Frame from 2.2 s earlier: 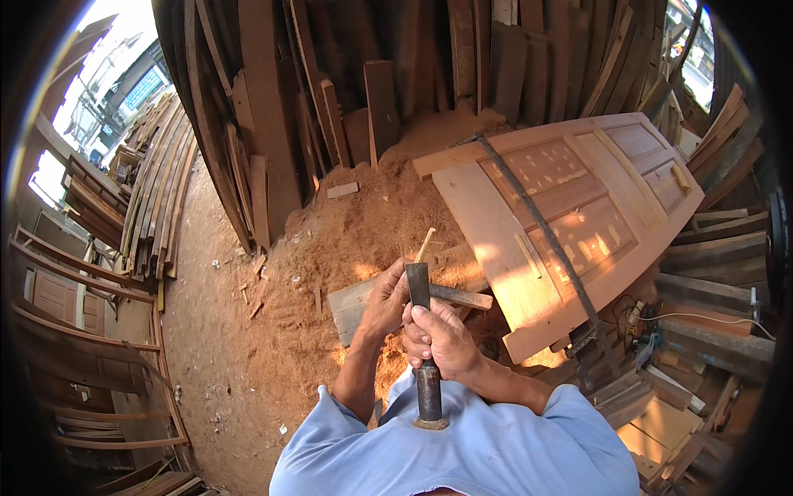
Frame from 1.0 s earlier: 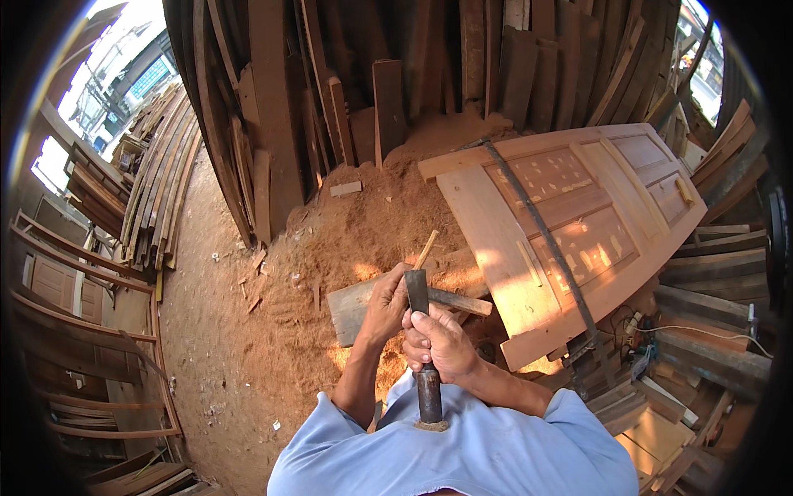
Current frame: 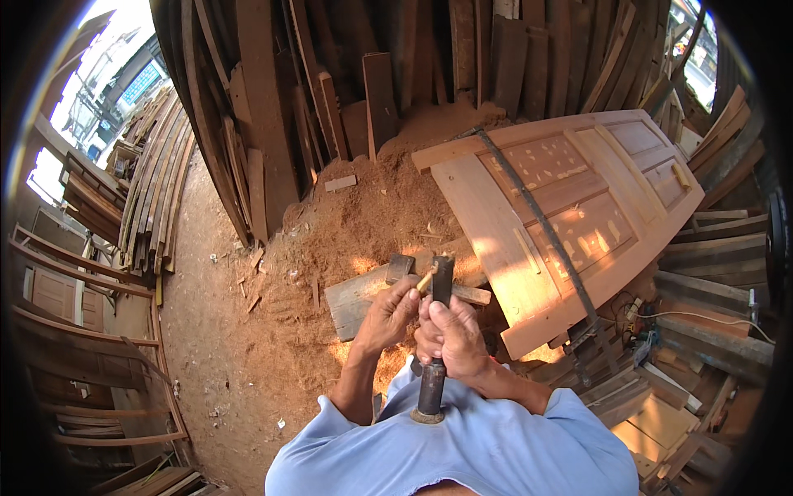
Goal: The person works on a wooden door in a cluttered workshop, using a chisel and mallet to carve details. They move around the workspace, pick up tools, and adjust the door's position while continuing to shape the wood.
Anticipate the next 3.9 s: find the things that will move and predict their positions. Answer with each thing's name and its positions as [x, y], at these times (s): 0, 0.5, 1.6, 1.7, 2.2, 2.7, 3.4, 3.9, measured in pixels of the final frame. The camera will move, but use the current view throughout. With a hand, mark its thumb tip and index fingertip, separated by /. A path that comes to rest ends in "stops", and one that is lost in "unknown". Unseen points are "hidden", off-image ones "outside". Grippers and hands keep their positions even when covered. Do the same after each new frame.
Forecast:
dark-handled steel chisel: [436, 337] [411, 341] [479, 329] [477, 326] [436, 330] [486, 311] [443, 320] [435, 339]
thin wooden peg: [428, 279] [408, 230] [438, 323] [410, 311] [427, 263] [405, 304] [399, 259] [423, 278]
left hand: [418, 300]/[425, 304] [395, 258]/[407, 261] [422, 331]/[427, 328] [408, 328]/[416, 326] [415, 287]/[423, 286] [404, 320]/[408, 321] [397, 282]/[411, 278] [414, 297]/[422, 296]
right hand: [434, 310]/[426, 321] [404, 299]/[396, 311] [481, 298]/[467, 308] [484, 294]/[470, 304] [431, 297]/[421, 308] [497, 274]/[484, 283] [443, 281]/[433, 292] [432, 304]/[423, 317]

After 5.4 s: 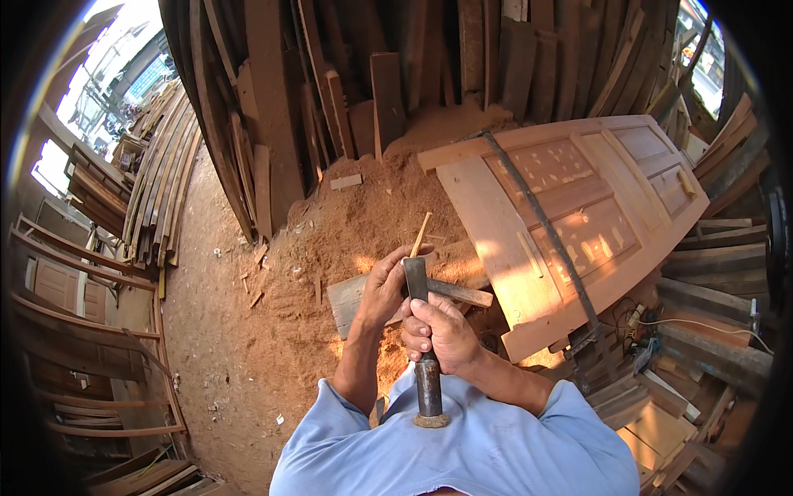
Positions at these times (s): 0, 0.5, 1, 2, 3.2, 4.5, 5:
dark-handled steel chisel: [424, 341] [454, 339] [445, 352] [426, 343] [424, 335] [436, 342] [451, 334]
thin wooden peg: [420, 237] [419, 279] [433, 277] [436, 242] [425, 235] [427, 255] [429, 274]
left hand: [406, 257]/[424, 247] [411, 297]/[427, 288] [421, 302]/[430, 285] [420, 268]/[432, 263] [412, 266]/[422, 253] [418, 285]/[427, 269] [426, 299]/[433, 287]
right hand: [418, 300]/[410, 311] [456, 301]/[444, 311] [445, 316]/[434, 325] [423, 305]/[415, 315] [418, 300]/[410, 311] [434, 304]/[424, 314] [456, 293]/[444, 302]

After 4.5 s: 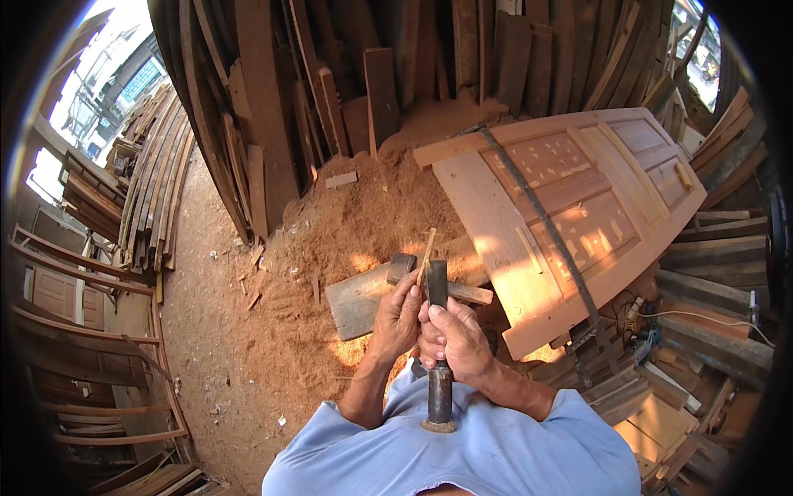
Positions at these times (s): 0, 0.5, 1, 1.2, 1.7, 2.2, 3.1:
dark-handled steel chisel: [439, 345] [454, 336] [487, 341] [459, 329] [430, 338] [433, 338] [446, 330]
thin wooden peg: [426, 255] [428, 274] [437, 316] [416, 260] [434, 243] [427, 255] [431, 235]
left hand: [418, 286]/[427, 269] [426, 300]/[433, 287] [427, 335]/[436, 326] [411, 287]/[423, 282] [422, 271]/[431, 261] [412, 277]/[425, 274] [422, 259]/[433, 261]
right hand: [436, 306]/[425, 316] [457, 294]/[446, 303] [498, 306]/[481, 314] [467, 289]/[456, 296] [426, 300]/[418, 309] [434, 299]/[424, 311] [448, 290]/[437, 297]

